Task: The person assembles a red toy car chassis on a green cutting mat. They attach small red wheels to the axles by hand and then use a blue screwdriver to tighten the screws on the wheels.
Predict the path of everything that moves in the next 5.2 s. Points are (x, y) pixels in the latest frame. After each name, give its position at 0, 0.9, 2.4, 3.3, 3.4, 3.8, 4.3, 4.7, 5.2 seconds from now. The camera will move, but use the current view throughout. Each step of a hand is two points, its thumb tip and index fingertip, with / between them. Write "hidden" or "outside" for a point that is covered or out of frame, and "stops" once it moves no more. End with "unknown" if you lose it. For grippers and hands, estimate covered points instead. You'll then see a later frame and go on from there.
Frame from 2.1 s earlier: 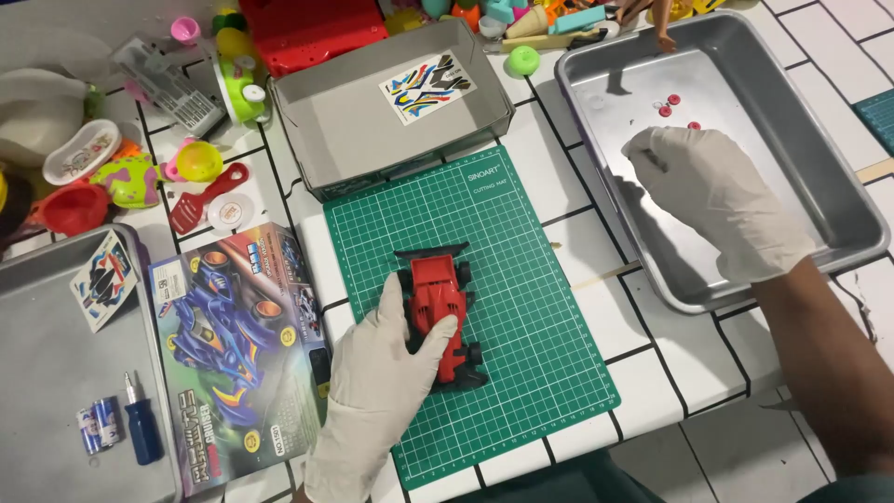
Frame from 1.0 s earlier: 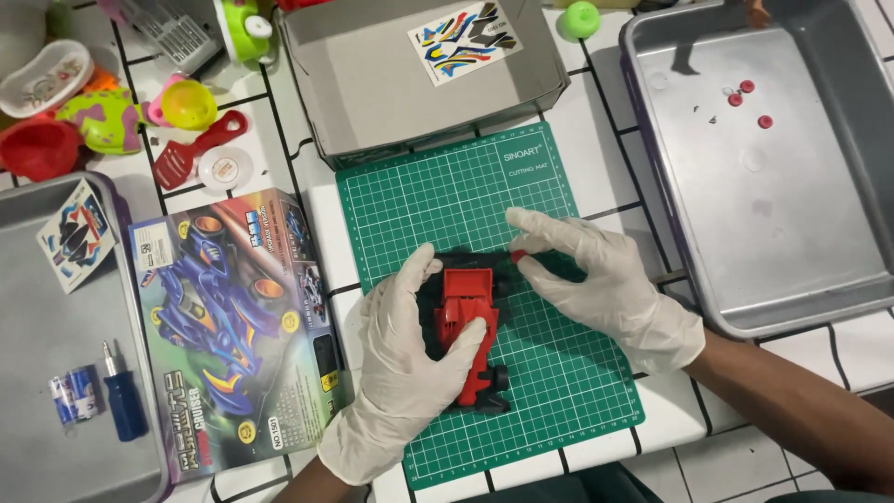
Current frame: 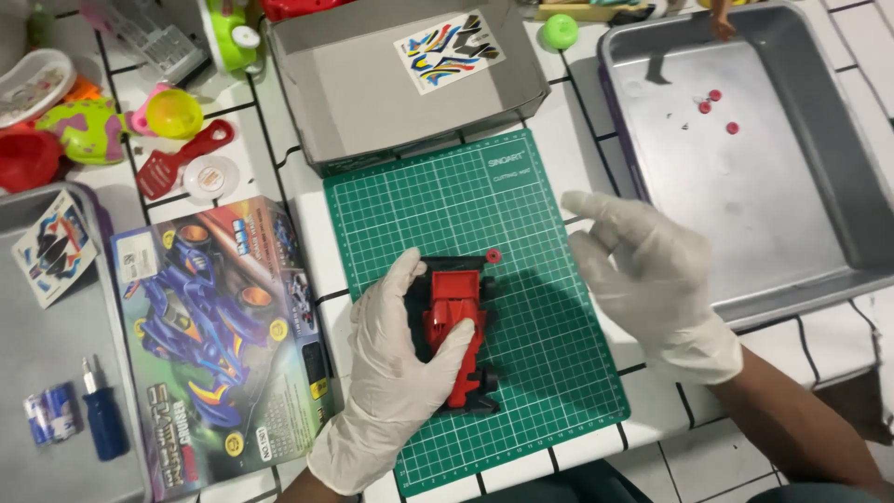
red toy car chassis: (454, 333) (455, 329) (444, 301) (440, 304) (442, 302) (451, 308) (443, 308) (452, 306) (459, 319)
small red wheel: (493, 257) (493, 257) (493, 257) (493, 257) (493, 257) (463, 225) (407, 225) (365, 303) hidden
small red wheel: (732, 129) hidden (510, 366) (504, 363) (504, 363) (507, 366) (515, 323) (500, 244) (507, 244)
small red wheel: (715, 95) (715, 95) (715, 95) (715, 95) (715, 95) (715, 95) (720, 105) (726, 115) (560, 287)
left hand: (463, 323)/(410, 254) (474, 342)/(423, 302) (454, 313)/(399, 270) (444, 311)/(389, 267) (412, 318)/(373, 269) (432, 314)/(481, 282) (414, 289)/(439, 271) (483, 339)/(446, 250) (496, 379)/(430, 267)
right hand: (573, 241)/(574, 199) (757, 130)/(743, 92) (519, 375)/(497, 325) (553, 364)/(553, 330) (608, 316)/(604, 276) (742, 106)/(713, 87) (756, 83)/(739, 79) (726, 132)/(729, 106) (565, 291)/(544, 267)

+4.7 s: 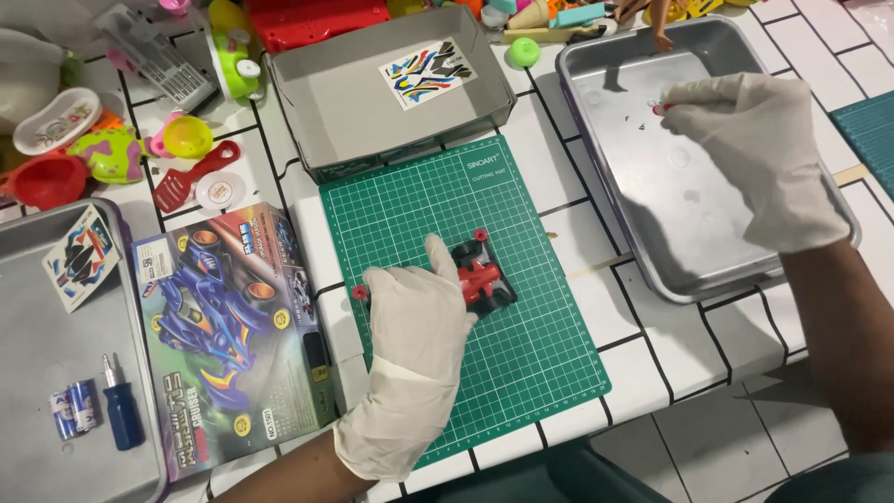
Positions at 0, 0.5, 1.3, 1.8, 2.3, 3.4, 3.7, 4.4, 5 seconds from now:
small red wheel: (665, 108) (538, 271) (531, 292) (522, 297) (528, 319) (523, 298) stops
left hand: (470, 324)/(432, 242) (477, 344)/(414, 248) (431, 324)/(426, 272) (430, 325)/(425, 274) (429, 327)/(424, 277) (432, 329)/(425, 278) (432, 329)/(433, 277) (452, 329)/(438, 275) (455, 319)/(465, 278)
right hand: (665, 121)/(665, 100) (542, 274)/(521, 254) (531, 300)/(520, 288) (523, 308)/(513, 293) (533, 299)/(517, 280) (533, 301)/(511, 286) (526, 309)/(510, 288) stops

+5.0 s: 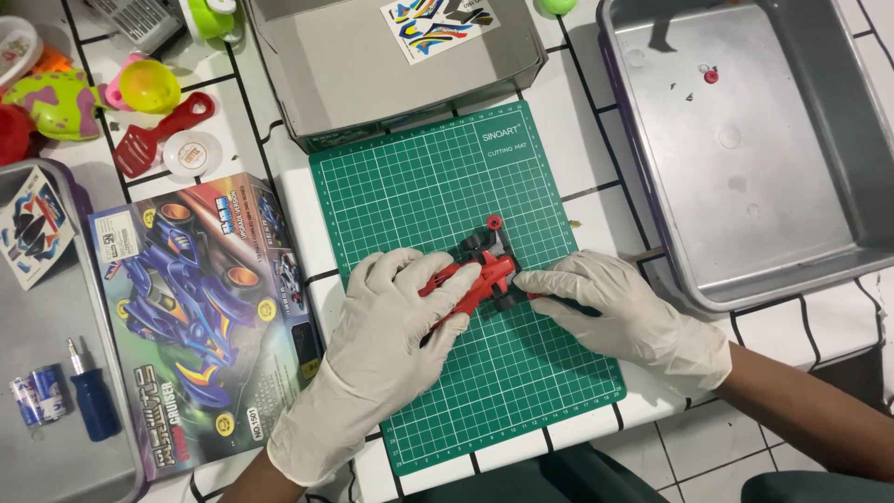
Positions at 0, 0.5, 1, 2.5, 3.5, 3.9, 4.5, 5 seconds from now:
red toy car chassis: (455, 296) (452, 296) (460, 289) (484, 288) (494, 271) (493, 269) (492, 269) (483, 284)
small red wheel: (494, 222) (494, 222) (497, 222) (430, 214) (440, 205) stops
small red wheel: (535, 295) (533, 297) (537, 295) (513, 208) (520, 198) stops
small red wheel: (711, 77) (711, 77) (711, 77) hidden (558, 331) (548, 345) (538, 358) (538, 358)
left hand: (461, 318)/(475, 274) (461, 316)/(472, 274) (471, 325)/(458, 247) (448, 340)/(451, 272) (462, 339)/(482, 274) (493, 350)/(481, 273) (490, 349)/(481, 273) (471, 364)/(471, 285)
right hand: (535, 301)/(520, 278) (533, 307)/(519, 281) (563, 311)/(582, 306) unknown

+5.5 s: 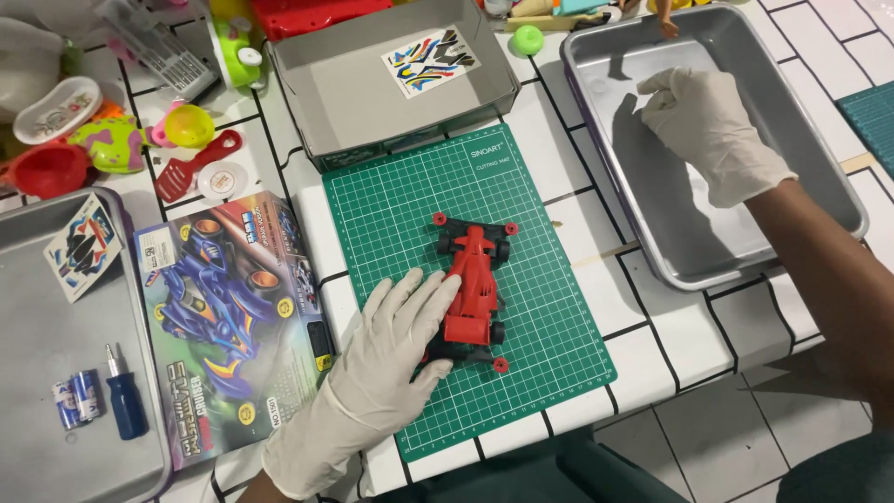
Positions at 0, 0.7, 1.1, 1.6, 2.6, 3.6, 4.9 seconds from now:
red toy car chassis: (472, 288) (470, 291) (470, 275) (457, 265) (455, 275) stops
small red wheel: (440, 218) (447, 216) (453, 205) (474, 197) (486, 216) stops
small red wheel: (511, 228) (515, 233) (521, 229) (521, 250) (517, 282) hidden hidden
left hand: (446, 364)/(453, 281) (502, 328)/(453, 249) (495, 305)/(473, 233) (454, 303)/(475, 232) (467, 299)/(466, 262) stops
right hand: (667, 106)/(642, 95) (662, 117)/(637, 70) (661, 122)/(637, 79) (663, 113)/(648, 80) (526, 280)/(506, 240) (526, 279)/(504, 248) (523, 275)/(501, 254)

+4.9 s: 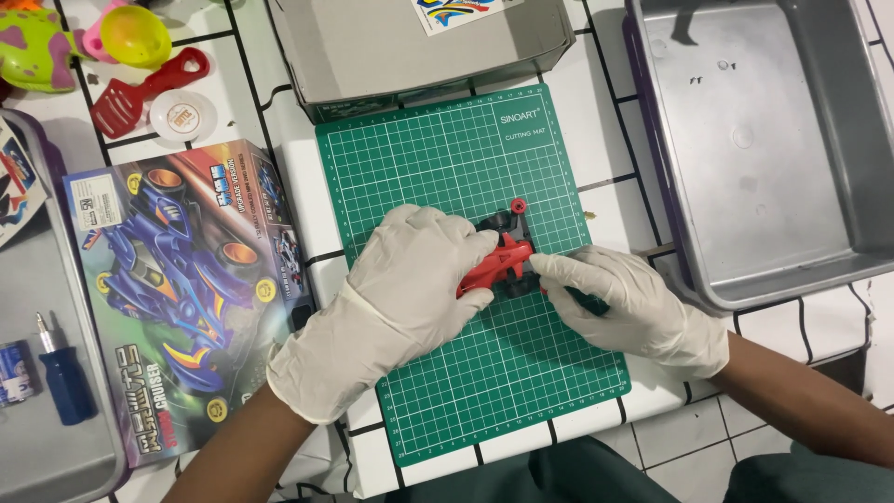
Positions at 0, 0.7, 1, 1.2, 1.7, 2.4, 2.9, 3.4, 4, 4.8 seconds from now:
red toy car chassis: (475, 270) (475, 270) (475, 268) (475, 267) (476, 263) (468, 293) (468, 292) (467, 299) (471, 302) (472, 305)
small red wheel: (518, 205) (518, 205) (518, 205) (518, 205) (518, 205) (544, 266) (537, 271) stops
small red wheel: hidden (547, 287) (547, 287) (547, 287) (547, 287) (527, 349) (519, 355) stops
left hand: (488, 304)/(484, 255) (489, 301)/(491, 241) (489, 300)/(492, 237) (486, 297)/(483, 256) (492, 302)/(481, 255) (463, 338)/(493, 298) (463, 341)/(501, 291) (455, 342)/(483, 309) (460, 344)/(486, 299) (461, 343)/(486, 298)
right hand: (550, 276)/(536, 256) (563, 288)/(538, 243) (552, 280)/(530, 256) (552, 280)/(529, 251) (598, 266)/(600, 202) (746, 48)/(729, 44) (763, 57)/(744, 38) (737, 75)/(739, 38) (555, 259)/(541, 216) (549, 264)/(542, 250)

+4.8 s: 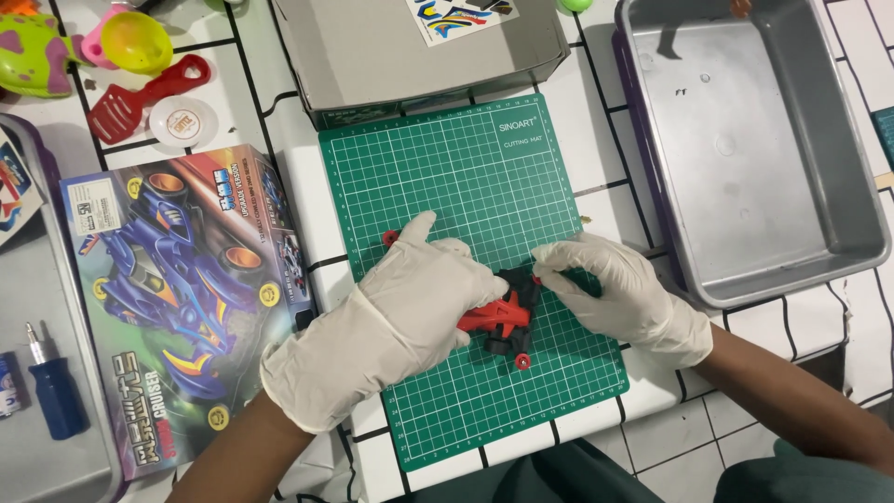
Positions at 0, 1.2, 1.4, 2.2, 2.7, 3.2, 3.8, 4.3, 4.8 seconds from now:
left hand: (464, 350)/(488, 305) (464, 352)/(479, 313) (468, 351)/(482, 310) (459, 350)/(472, 319) (457, 352)/(479, 316) (460, 351)/(487, 307) (466, 350)/(481, 310) stops

